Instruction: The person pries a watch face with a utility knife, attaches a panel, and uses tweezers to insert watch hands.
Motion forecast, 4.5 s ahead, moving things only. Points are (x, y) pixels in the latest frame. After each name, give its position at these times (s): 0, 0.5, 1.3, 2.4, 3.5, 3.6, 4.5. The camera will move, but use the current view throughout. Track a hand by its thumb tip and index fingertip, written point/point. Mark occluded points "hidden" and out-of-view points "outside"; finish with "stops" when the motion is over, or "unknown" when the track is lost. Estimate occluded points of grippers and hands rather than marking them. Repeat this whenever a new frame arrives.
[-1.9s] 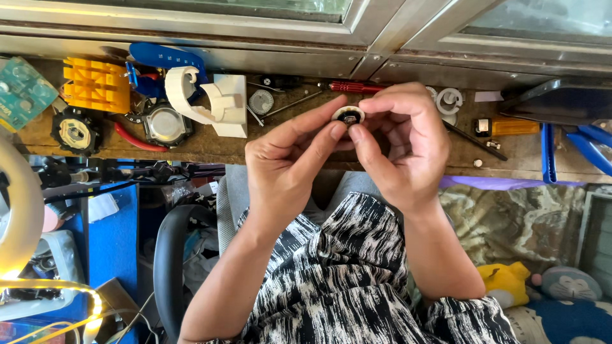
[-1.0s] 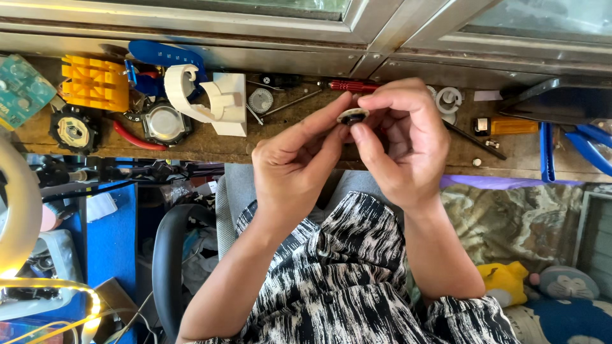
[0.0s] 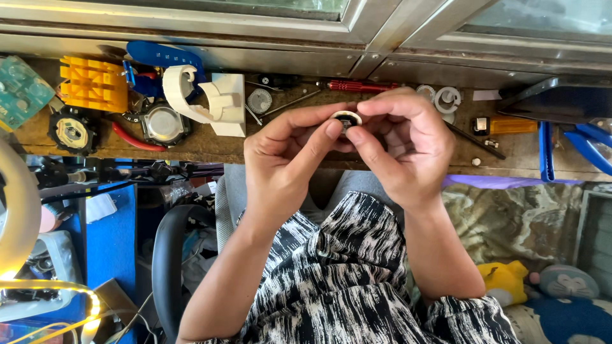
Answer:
round white watch dial with movement: (346, 120) (358, 142) (375, 175) (370, 168) (346, 165) (346, 170) (326, 144)
left hand: (335, 132)/(340, 111) (346, 154)/(351, 130) (365, 197)/(366, 165) (365, 186)/(359, 153) (334, 184)/(348, 142) (333, 188)/(355, 148) (324, 166)/(311, 135)
right hand: (352, 130)/(371, 109) (362, 148)/(372, 144) (377, 193)/(396, 191) (383, 186)/(422, 176) (353, 193)/(411, 161) (349, 194)/(407, 162) (413, 151)/(452, 129)

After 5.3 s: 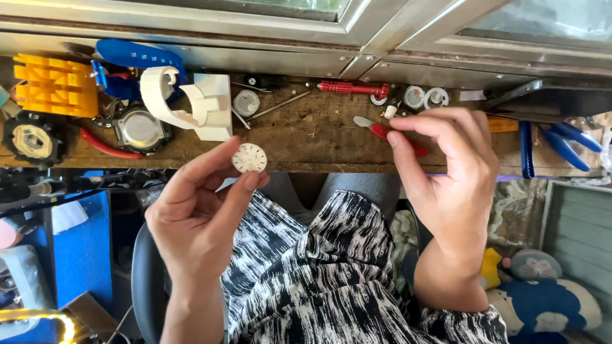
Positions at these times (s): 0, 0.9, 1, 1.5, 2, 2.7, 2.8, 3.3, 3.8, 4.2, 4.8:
round white watch dial with movement: (250, 159) (269, 162) (266, 163) (282, 169) (320, 183) (341, 199) (342, 200) (343, 201) (340, 204) (346, 205) (338, 198)
thin winding stem with rose-gold crown: hidden hidden hidden hidden (381, 193) (381, 214) (378, 215) (374, 216) (372, 211) (373, 209) (372, 201)
left hand: (258, 180)/(232, 143) (279, 182)/(251, 145) (276, 180)/(248, 144) (293, 188)/(267, 150) (314, 205)/(313, 164) (331, 221)/(341, 180) (331, 222)/(341, 180) (333, 225)/(340, 182) (338, 223)/(328, 187) (347, 223)/(337, 193) (335, 216)/(327, 185)
right hand: (397, 128)/(397, 126) (386, 125)/(390, 111) (390, 123)/(394, 109) (391, 121)/(401, 118) (395, 205)/(406, 191) (395, 212)/(398, 211) (393, 214)/(395, 209) (386, 218)/(387, 217) (372, 220)/(380, 210) (374, 220)/(379, 208) (366, 211)/(374, 191)

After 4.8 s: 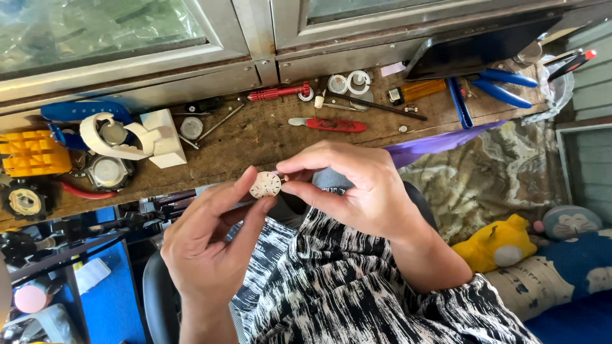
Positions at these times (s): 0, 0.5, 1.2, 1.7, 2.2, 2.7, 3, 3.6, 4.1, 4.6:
round white watch dial with movement: (265, 184) (242, 165) (227, 159) (224, 160) (223, 160) (226, 160) (227, 160) (229, 161) (229, 161) (240, 167)
thin winding stem with rose-gold crown: (285, 178) (258, 157) (240, 151) (239, 152) (238, 151) (240, 151) (241, 152) (241, 154) (241, 152) (257, 158)
left hand: (269, 201)/(248, 174) (245, 179)/(228, 154) (218, 171)/(207, 150) (217, 174)/(201, 151) (213, 174)/(195, 148) (213, 171)/(203, 153) (212, 172)/(201, 152) (212, 175)/(207, 153) (206, 176)/(209, 158) (208, 185)/(214, 164)
right hand: (285, 188)/(281, 168) (277, 170)/(274, 149) (313, 123)/(311, 116) (321, 119)/(319, 115) (322, 120)/(322, 120) (324, 120)/(324, 118) (327, 120)/(325, 118) (228, 162)/(226, 146) (224, 155)/(229, 149) (236, 156)/(238, 155)

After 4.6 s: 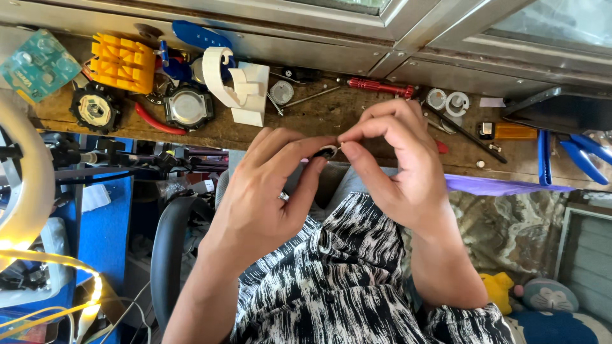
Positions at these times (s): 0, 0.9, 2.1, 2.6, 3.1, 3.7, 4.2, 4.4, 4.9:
round white watch dial with movement: (326, 151) hidden (320, 138) stops
left hand: (320, 162)/(332, 143) (318, 151)/(332, 133) (331, 146)/(339, 129) (329, 143)/(334, 126) (257, 142)/(257, 128) (266, 175)/(218, 144) (316, 190)/(285, 164) (311, 185)/(276, 154) (312, 183)/(290, 144)
right hand: (349, 142)/(346, 140) (339, 145)/(340, 148) (446, 138)/(449, 134) (495, 137)/(492, 133) (537, 153)/(522, 145) (520, 190)/(541, 184) (401, 197)/(418, 172) (406, 196)/(423, 173) outside/(604, 152)

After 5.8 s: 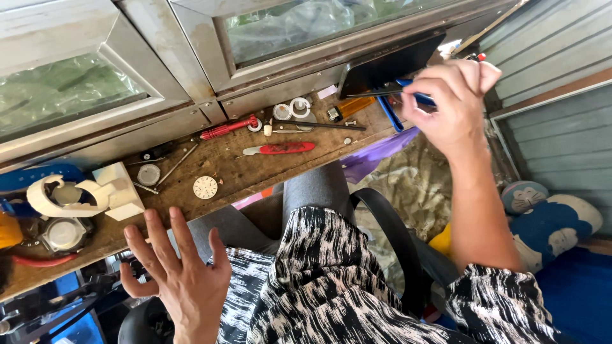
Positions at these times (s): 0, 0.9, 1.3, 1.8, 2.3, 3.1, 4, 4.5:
round white watch dial with movement: (205, 187) (205, 187) (205, 187) (205, 187) (198, 198) (198, 196) stops
thin winding stem with rose-gold crown: (220, 182) (220, 182) (220, 182) (220, 182) (215, 193) (214, 191) hidden hidden
metal tweezers: (382, 92) (289, 244) (308, 193) (254, 174) (241, 178) (236, 177) (241, 173) (248, 166)
left hand: (212, 229)/(172, 209) (252, 267)/(260, 257) (205, 241)/(188, 231) (201, 203)/(165, 191) (186, 207)/(166, 196) (183, 203)/(165, 193) (182, 189)/(169, 179) (178, 184)/(184, 179)
right hand: (400, 86)/(412, 91) (280, 255)/(271, 247) (277, 198)/(272, 192) (237, 174)/(236, 171) (222, 178)/(221, 176) (217, 177)/(214, 177) (223, 174)/(224, 171) (230, 168)/(232, 163)

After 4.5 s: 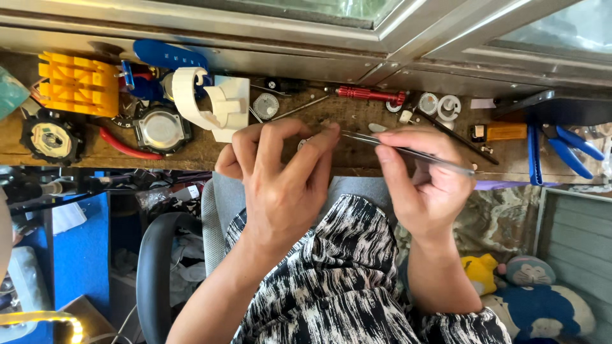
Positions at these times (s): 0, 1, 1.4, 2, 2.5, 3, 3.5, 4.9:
metal tweezers: (408, 152) (425, 186) (433, 186) (447, 214) (455, 207) (469, 200) (468, 209) (400, 162)
left hand: (326, 136)/(338, 134) (370, 193)/(375, 176) (381, 190)/(385, 179) (372, 206)/(390, 197) (380, 191)/(384, 191) (408, 203)/(402, 179) (400, 201)/(394, 188) (350, 148)/(347, 141)
right hand: (383, 144)/(390, 140) (418, 190)/(421, 178) (434, 193)/(434, 181) (441, 215)/(445, 204) (431, 207)/(443, 196) (455, 202)/(458, 194) (457, 208)/(465, 201) (404, 173)/(395, 149)

